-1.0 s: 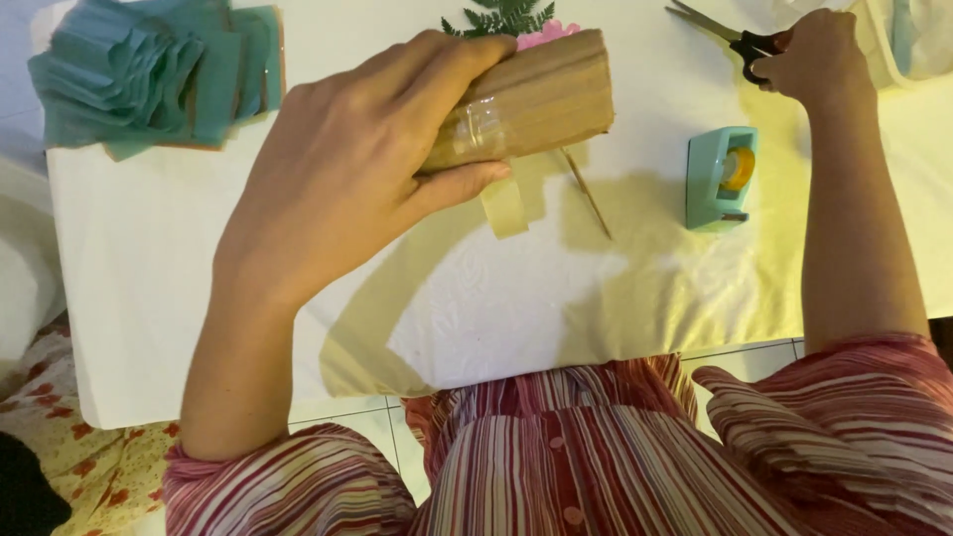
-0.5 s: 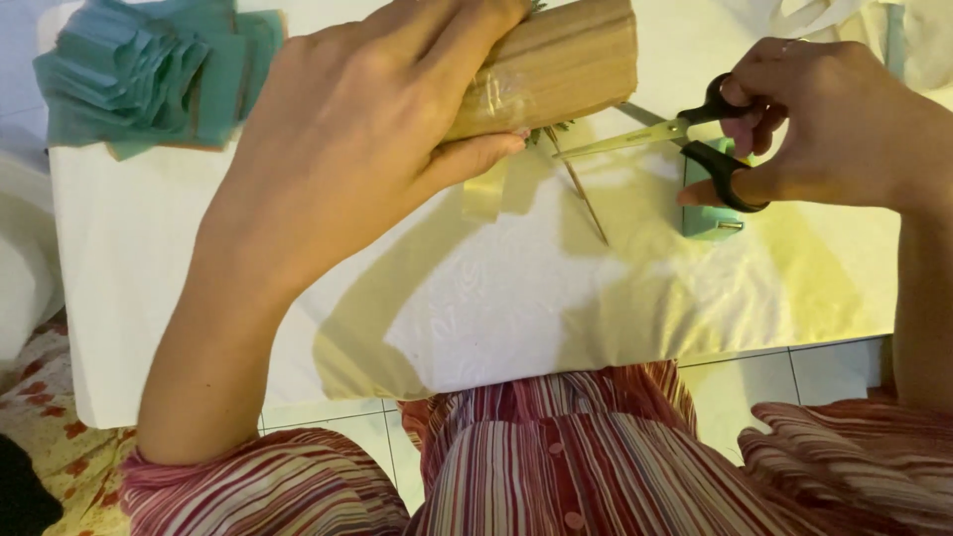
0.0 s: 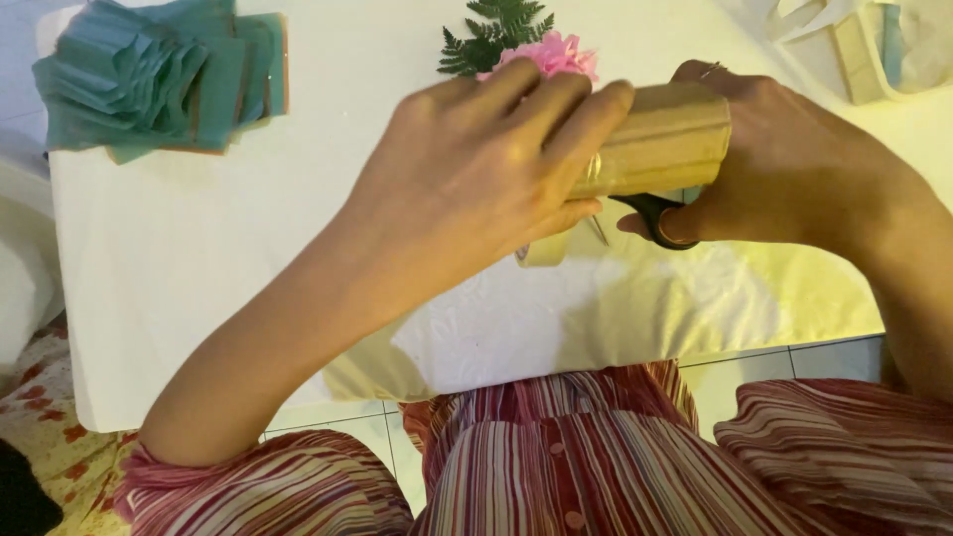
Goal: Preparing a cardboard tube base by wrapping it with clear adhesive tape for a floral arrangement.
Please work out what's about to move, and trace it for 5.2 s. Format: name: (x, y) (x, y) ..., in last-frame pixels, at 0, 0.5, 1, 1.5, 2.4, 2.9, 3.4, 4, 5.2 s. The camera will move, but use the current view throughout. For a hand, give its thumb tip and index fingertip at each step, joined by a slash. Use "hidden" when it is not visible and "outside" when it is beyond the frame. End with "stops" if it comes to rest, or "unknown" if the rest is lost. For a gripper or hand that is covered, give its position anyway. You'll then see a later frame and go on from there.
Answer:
cardboard tube with white foam end: (633, 143) (559, 164) (433, 114) (469, 141) (467, 146) (470, 148) (459, 138) (453, 150) (463, 156)
black-handled scissors: (637, 204) (583, 202) (673, 69) (678, 85) (655, 82) stops
large clear tape roll: (543, 249) (539, 236) (585, 223) (585, 223) (587, 224) (627, 153) stops
left hand: (594, 206)/(609, 87) (543, 204)/(545, 141) (420, 117)/(425, 96) (450, 141)/(467, 130) (461, 150)/(448, 126) (469, 158)/(448, 128) (487, 170)/(444, 136) (491, 176)/(435, 156) (478, 175)/(450, 143)
right hand: (648, 231)/(654, 166) (617, 212)/(633, 176) (689, 124)/(719, 59) (707, 122)/(719, 82) (588, 226)/(581, 182) (615, 124)/(599, 87) (491, 145)/(497, 128) (501, 145)/(500, 148) (504, 140)/(530, 119)

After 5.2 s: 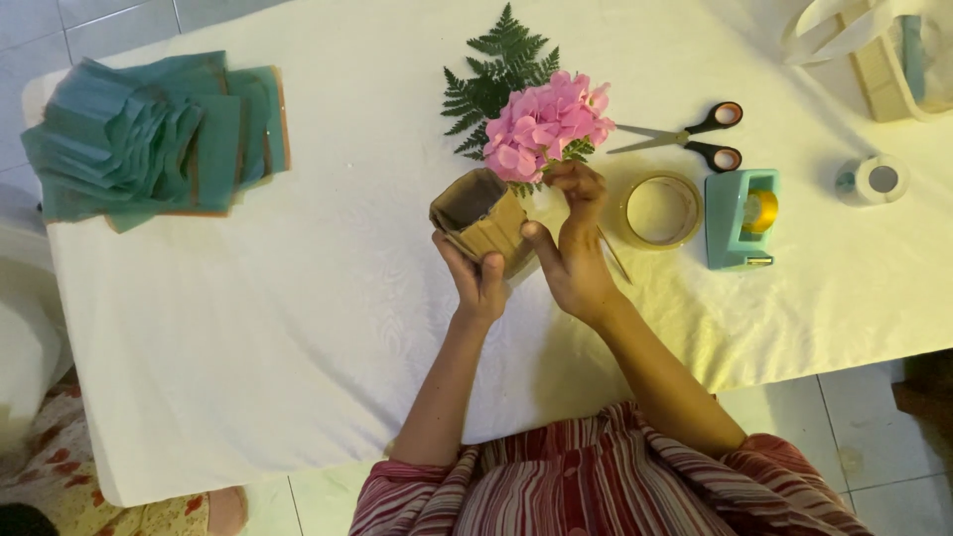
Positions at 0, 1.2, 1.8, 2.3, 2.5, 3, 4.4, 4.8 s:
cardboard tube with white foam end: (484, 223) (521, 236) (468, 217) (485, 217) (495, 220) (486, 214) (500, 225) (548, 287)
left hand: (501, 244)/(468, 210) (501, 256)/(503, 216) (431, 210)/(455, 185) (481, 221)/(468, 185) (498, 228)/(472, 192) (490, 233)/(495, 197) (415, 296)/(392, 188) (498, 332)/(488, 247)
right hand: (529, 212)/(555, 190) (543, 215)/(520, 203) (576, 197)/(539, 158) (526, 222)/(529, 205) (550, 222)/(551, 181) (507, 275)/(550, 234) (535, 274)/(578, 192) (532, 323)/(526, 245)

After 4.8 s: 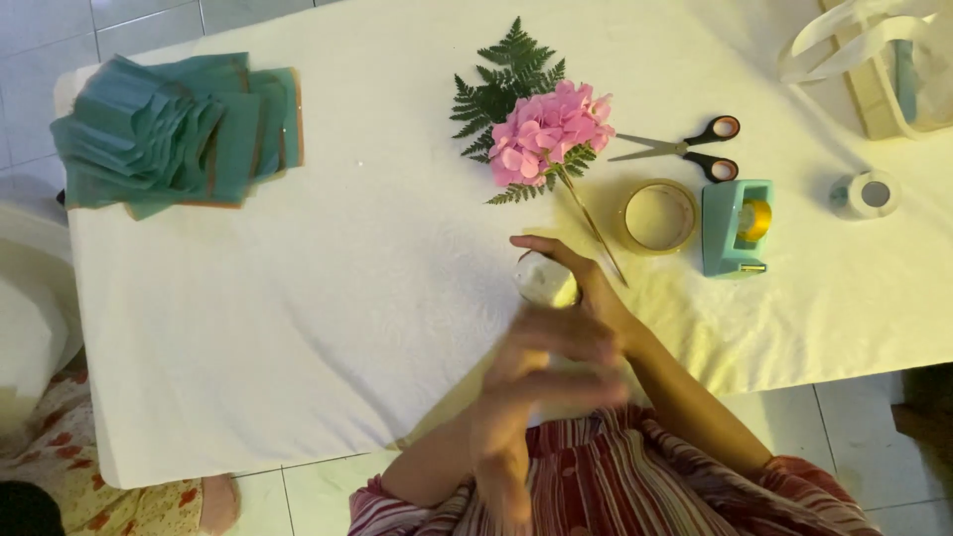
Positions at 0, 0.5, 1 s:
cardboard tube with white foam end: (545, 280) (614, 263) (609, 256)
left hand: (494, 312)/(488, 234) (586, 297)/(546, 208) (603, 324)/(557, 197)
right hand: (529, 315)/(526, 239) (589, 289)/(633, 193) (602, 289)/(626, 225)

